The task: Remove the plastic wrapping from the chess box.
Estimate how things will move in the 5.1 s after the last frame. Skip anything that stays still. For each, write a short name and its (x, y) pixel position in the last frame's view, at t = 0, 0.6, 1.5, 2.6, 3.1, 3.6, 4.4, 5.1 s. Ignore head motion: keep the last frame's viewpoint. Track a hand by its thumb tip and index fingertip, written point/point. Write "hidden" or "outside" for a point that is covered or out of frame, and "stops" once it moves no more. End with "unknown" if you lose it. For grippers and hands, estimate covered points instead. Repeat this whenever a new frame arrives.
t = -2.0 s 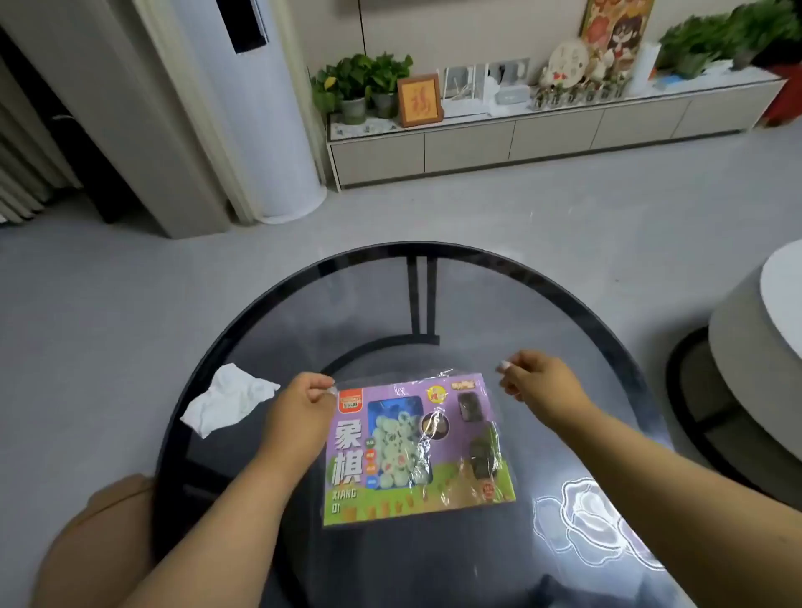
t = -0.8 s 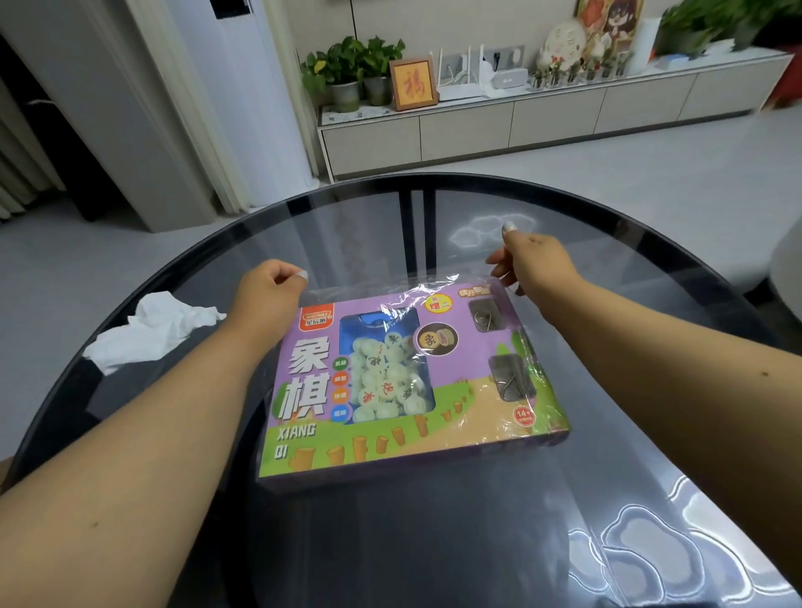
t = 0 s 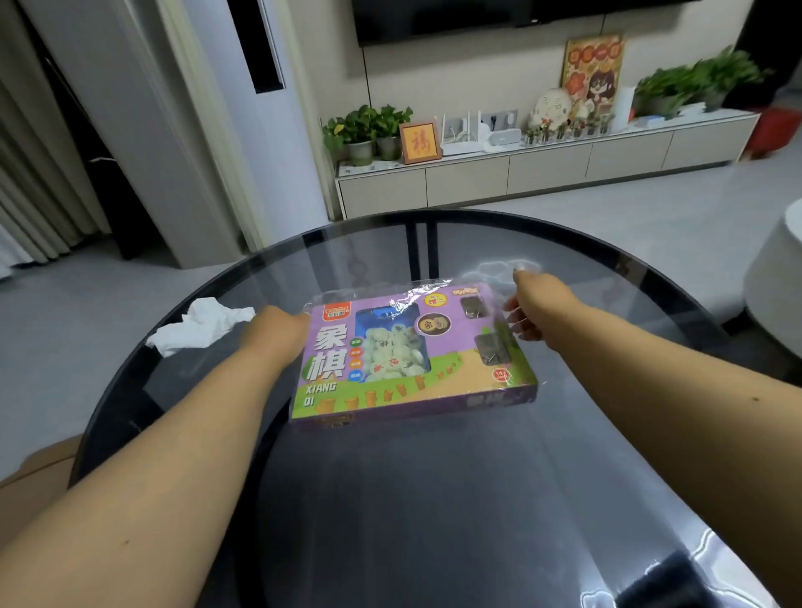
purple cardboard chess box: (411, 353) (418, 359) (449, 340) (428, 358) (433, 362) (422, 357) stops
clear plastic wrapping: (409, 346) (408, 359) (395, 356) (290, 380) (176, 341) (176, 337) (136, 313) (186, 332)
blue plastic case of chess pieces: (390, 343) (392, 347) (424, 329) (403, 348) (407, 355) (373, 357) stops
left hand: (301, 318)/(297, 338) (315, 357)/(323, 372) (297, 380)/(299, 376) (275, 398)/(275, 403) (82, 303)/(83, 306) (71, 265)/(61, 250) (21, 261)/(62, 244) (158, 313)/(145, 282)
right hand: (516, 266)/(505, 309) (537, 308)/(518, 330) (551, 333)/(534, 326) (525, 349)/(516, 337) (534, 355)/(520, 338) (421, 303)/(428, 296) (248, 308)/(258, 315) (271, 344)/(278, 324)

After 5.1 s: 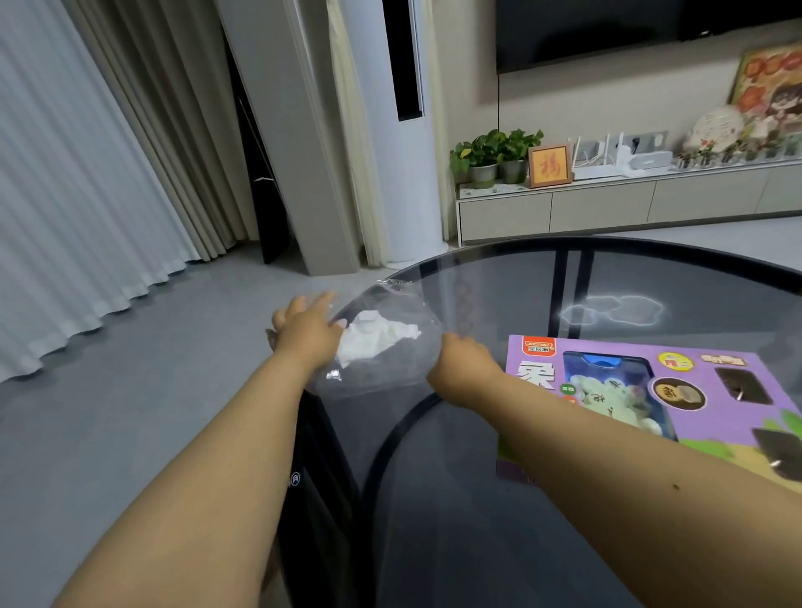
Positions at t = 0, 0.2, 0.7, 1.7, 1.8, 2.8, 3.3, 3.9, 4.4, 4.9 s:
purple cardboard chess box: (658, 401) (658, 401) (658, 401) (652, 417) (644, 408) (635, 401) (634, 393) (636, 395) (624, 398) (607, 398)
clear plastic wrapping: (380, 341) (384, 337) (391, 338) (409, 342) stops
blue plastic case of chess pieces: (614, 394) (614, 394) (614, 394) (638, 404) (630, 397) (605, 384) stops
left hand: (341, 318)/(331, 288) (392, 366)/(385, 344) (446, 333)/(432, 306) (507, 435)/(505, 426) (502, 433)/(500, 422) (480, 406)/(474, 400) (473, 404)/(472, 402) (473, 401)/(473, 401) (463, 393)/(463, 396) (431, 384)/(446, 391)
right hand: (445, 363)/(446, 343) (448, 369)/(441, 351) (557, 340)/(549, 333) outside (796, 412)/outside (777, 426)/(772, 425) (786, 408)/(762, 388) (775, 402)/(748, 392) (776, 409)/(762, 410) (801, 385)/outside

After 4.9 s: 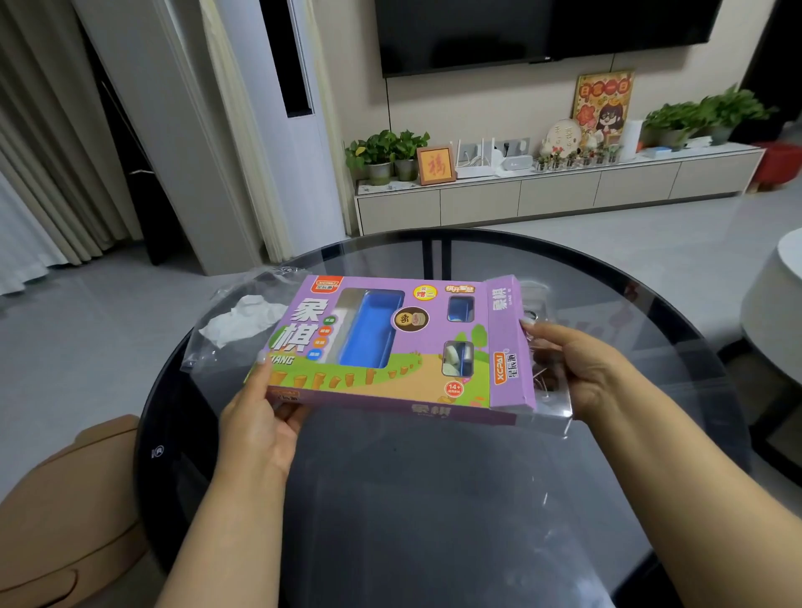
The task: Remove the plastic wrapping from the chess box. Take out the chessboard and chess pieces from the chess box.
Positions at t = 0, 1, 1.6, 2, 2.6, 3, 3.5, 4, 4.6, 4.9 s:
purple cardboard chess box: (399, 345) (397, 319) (430, 327) (430, 319) (438, 288) (431, 277) (426, 274) (429, 269) (486, 255) (490, 254)
clear plastic insert tray: (546, 376) (467, 391) (456, 402) (443, 401) (444, 386) (437, 376) (436, 371) (438, 370) (411, 351) (414, 351)
blue plastic case of chess pieces: (382, 331) (388, 307) (433, 321) (432, 326) (438, 357) (432, 348) (430, 344) (431, 344) (404, 331) (404, 331)
metal wire ring puzzle: hidden (504, 355) (485, 397) (475, 405) (476, 419) (468, 415) (467, 411) (465, 410) (437, 392) (437, 399)
metal wire ring puzzle: (541, 375) (442, 392) (410, 402) (398, 404) (396, 407) (392, 403) (390, 399) (386, 399) (368, 389) (369, 395)
folded white chessboard sheet: hidden hidden hidden hidden (437, 366) (429, 360) (426, 354) (427, 354) (408, 337) (412, 343)
left hand: (270, 350)/(284, 355) (386, 371)/(384, 362) (417, 387)/(412, 362) (400, 408)/(406, 366) (402, 410)/(417, 372) (394, 405)/(412, 371) (394, 402)/(410, 367) (395, 407)/(410, 373) (375, 388)/(383, 365) (368, 392)/(355, 362)
right hand: (512, 322)/(521, 336) (540, 302)/(530, 338) (490, 351)/(482, 353) (479, 358)/(493, 333) (473, 315)/(481, 314) (466, 299)/(479, 307) (464, 291)/(468, 293) (480, 288)/(483, 289) (508, 300)/(491, 274) (537, 298)/(514, 284)

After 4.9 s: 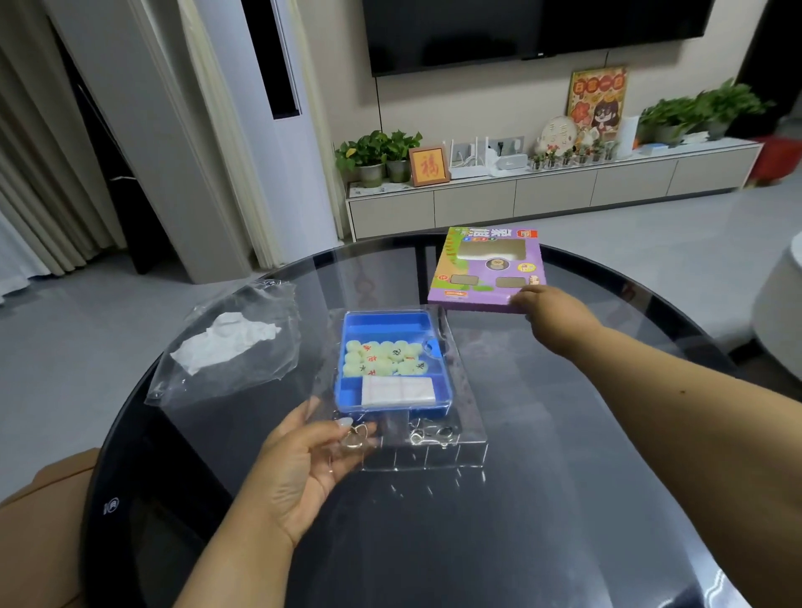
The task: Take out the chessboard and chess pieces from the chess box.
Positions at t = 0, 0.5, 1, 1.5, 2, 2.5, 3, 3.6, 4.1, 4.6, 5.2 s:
clear plastic insert tray: (403, 389) (410, 388) (415, 407) stops
metal wire ring puzzle: (432, 436) (438, 440) (445, 437) (440, 436) (469, 378) (560, 320) stops
metal wire ring puzzle: (355, 435) (368, 440) (377, 441) (377, 441) (377, 441) (377, 441) (380, 449) (391, 431) (531, 345) (547, 309) (550, 306)
folded white chessboard sheet: (399, 391) (408, 393) (415, 402) stops
left hand: (352, 433)/(339, 394) (348, 425)/(307, 384) (349, 421)/(311, 380) (343, 424)/(348, 384) (338, 423)/(349, 387) (338, 422)/(348, 387) (336, 418)/(353, 389) (334, 413)/(354, 391) (338, 412)/(356, 390) (340, 409)/(355, 389) (344, 409)/(358, 389)
right hand: (541, 312)/(515, 296) (498, 308)/(510, 285) (470, 321)/(473, 320) (426, 438)/(454, 435) (464, 364)/(465, 369) (527, 367)/(530, 342) (367, 464)/(374, 432) (382, 417)/(404, 422) (540, 344)/(532, 341) (525, 325)/(540, 307) (499, 320)/(505, 321)

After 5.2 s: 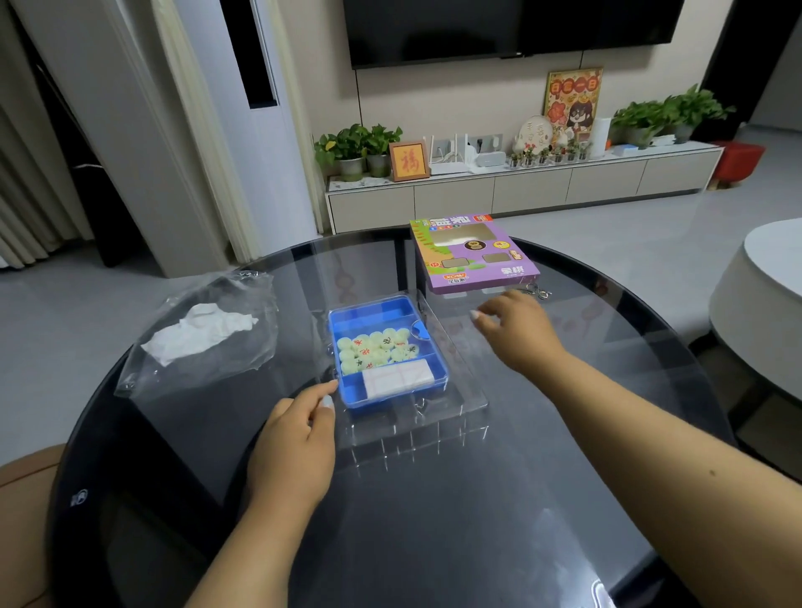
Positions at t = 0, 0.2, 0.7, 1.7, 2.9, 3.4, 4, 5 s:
clear plastic insert tray: (397, 376) (397, 376) (397, 376) (397, 376) (397, 376) (397, 376) (397, 376) (367, 350)
blue plastic case of chess pieces: (386, 350) (386, 350) (379, 349) (383, 338) (297, 352) (299, 354) (300, 355) (269, 349)
small white instruction slip: hidden hidden hidden hidden hidden (425, 268) (480, 305) (481, 305)
folded white chessboard sheet: (399, 379) (399, 379) (391, 383) (382, 372) (282, 381) (294, 380) (302, 379) (257, 382)
left hand: (321, 395)/(335, 376) (328, 399)/(338, 378) (346, 399)/(346, 370) (323, 386)/(323, 357) (260, 373)/(268, 358) (261, 376)/(268, 362) (262, 376)/(268, 362) (228, 372)/(236, 354)
right hand: (474, 309)/(479, 311) (418, 328)/(433, 330) (362, 337)/(415, 326) (401, 290)/(417, 307) (374, 361)/(389, 360) (470, 285)/(458, 279) (484, 321)/(484, 318) (396, 398)/(378, 358)

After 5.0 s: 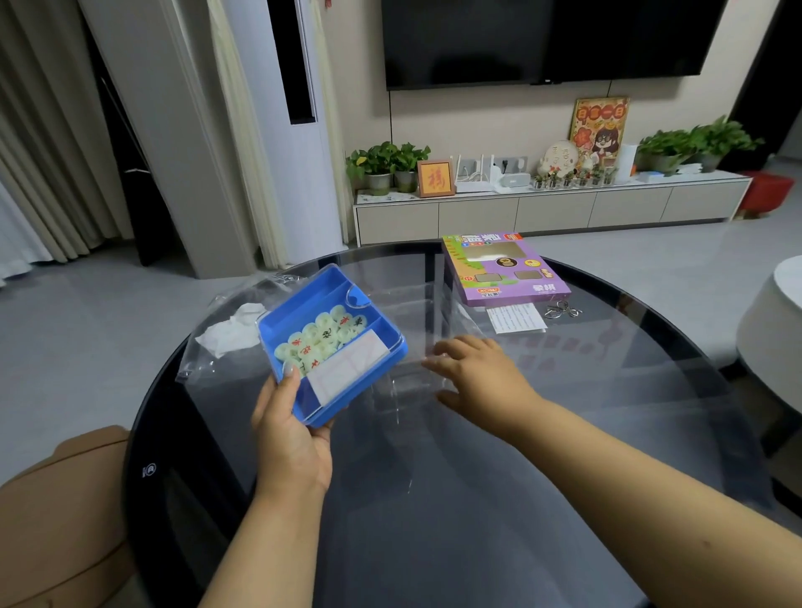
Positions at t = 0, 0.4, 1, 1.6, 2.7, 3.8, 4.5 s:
clear plastic insert tray: (420, 351) (418, 305) (404, 275) stops
blue plastic case of chess pieces: (332, 345) (342, 352) (350, 360) (365, 360) (447, 388) (446, 383) (431, 373)
folded white chessboard sheet: (347, 367) (358, 373) (364, 381) (381, 388) (459, 432) (440, 377) (463, 334)
left hand: (294, 363)/(300, 347) (305, 367)/(310, 354) (312, 371)/(317, 361) (325, 370)/(335, 352) (412, 388)/(407, 355) (376, 366)/(391, 367) (365, 379)/(355, 357)
right hand: (437, 400)/(420, 362) (419, 362)/(409, 321) (418, 317)/(411, 293) (415, 282)/(419, 275) (509, 377)/(515, 395) (506, 351)/(508, 379) (484, 341)/(487, 348)

